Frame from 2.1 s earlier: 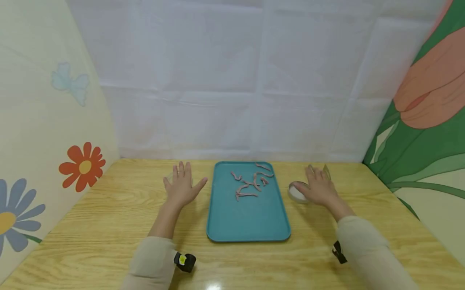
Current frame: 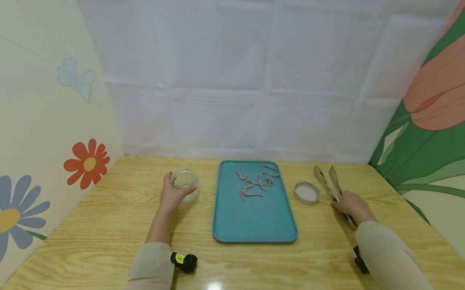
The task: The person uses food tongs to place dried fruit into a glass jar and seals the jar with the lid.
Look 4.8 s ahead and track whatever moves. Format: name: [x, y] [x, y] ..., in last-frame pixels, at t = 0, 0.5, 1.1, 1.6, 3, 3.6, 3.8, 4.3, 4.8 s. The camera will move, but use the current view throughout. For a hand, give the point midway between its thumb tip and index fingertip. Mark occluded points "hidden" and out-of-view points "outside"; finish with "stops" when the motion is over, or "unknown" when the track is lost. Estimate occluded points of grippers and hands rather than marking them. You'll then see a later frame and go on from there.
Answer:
metal food tongs: [333, 193] [335, 191] [338, 184] [327, 172] [293, 182] [290, 184] [289, 184] stops
right hand: [330, 205] [336, 207] [342, 202] [332, 189] [303, 195] [300, 197] stops

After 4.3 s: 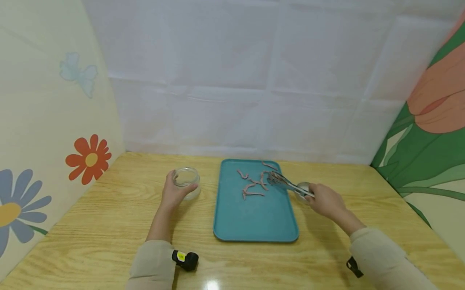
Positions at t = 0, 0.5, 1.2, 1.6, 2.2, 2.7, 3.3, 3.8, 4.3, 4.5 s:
metal food tongs: [293, 185] [295, 185] [297, 184] [298, 182] [300, 171] [284, 163] [256, 159] [234, 166] [223, 174] [220, 177]
curled pink dried fruit strip: [272, 180] [274, 180] [273, 178] [274, 175] [273, 158] [257, 149] [227, 146] [204, 153] [193, 164] [191, 167]
right hand: [300, 199] [303, 199] [304, 198] [305, 196] [305, 186] [290, 178] [263, 176] [241, 181] [230, 189] [227, 191]

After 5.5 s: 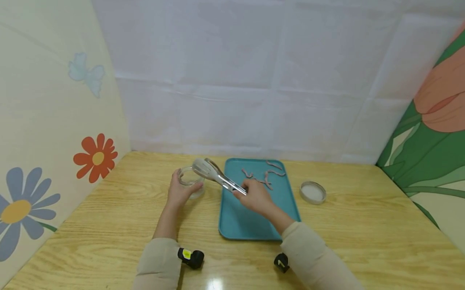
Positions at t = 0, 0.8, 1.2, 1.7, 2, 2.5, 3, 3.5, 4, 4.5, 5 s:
metal food tongs: [222, 178] [229, 173] [243, 164] [262, 159] [272, 164] [282, 175] [285, 186] [287, 192] stops
right hand: [229, 194] [235, 188] [250, 181] [270, 175] [280, 179] [290, 187] [292, 197] [296, 203] [297, 203] [299, 197] [298, 198]

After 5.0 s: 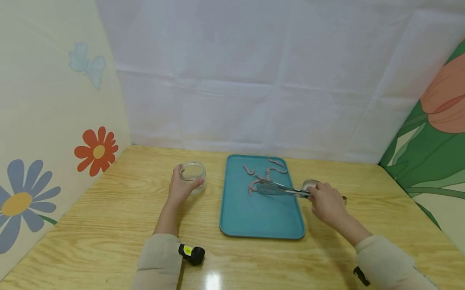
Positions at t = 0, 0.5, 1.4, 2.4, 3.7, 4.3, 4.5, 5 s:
metal food tongs: [291, 191] [290, 192] [294, 189] [282, 167] [234, 160] [223, 171] stops
thin pink dried fruit strip: [260, 190] [260, 188] [261, 179] [249, 148] [203, 136] [191, 149] [191, 151] [193, 163]
right hand: [300, 196] [298, 197] [301, 197] [289, 178] [240, 173] [228, 183] stops

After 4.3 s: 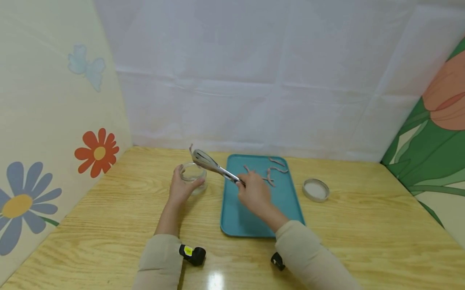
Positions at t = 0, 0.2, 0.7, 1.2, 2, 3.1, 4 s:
metal food tongs: [223, 172] [222, 173] [221, 173] [221, 171] [226, 168] [263, 161] [279, 177]
thin pink dried fruit strip: [191, 150] [191, 151] [194, 163] hidden hidden hidden hidden
right hand: [228, 183] [227, 184] [227, 184] [227, 182] [235, 176] [269, 170] [286, 183]

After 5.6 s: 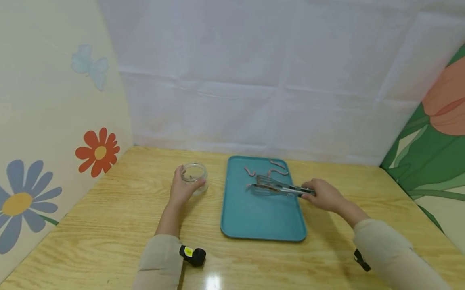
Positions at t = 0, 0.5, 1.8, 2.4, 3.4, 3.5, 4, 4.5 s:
metal food tongs: [287, 188] [284, 189] [284, 185] [282, 169] [247, 158] [242, 159] [228, 169] [222, 175]
curved pink dried fruit strip: [252, 186] [251, 186] [252, 177] [250, 155] [215, 136] [210, 137] [195, 149] [189, 159]
right hand: [292, 194] [292, 197] [293, 197] [289, 184] [252, 174] [249, 175] [234, 184] [228, 190]

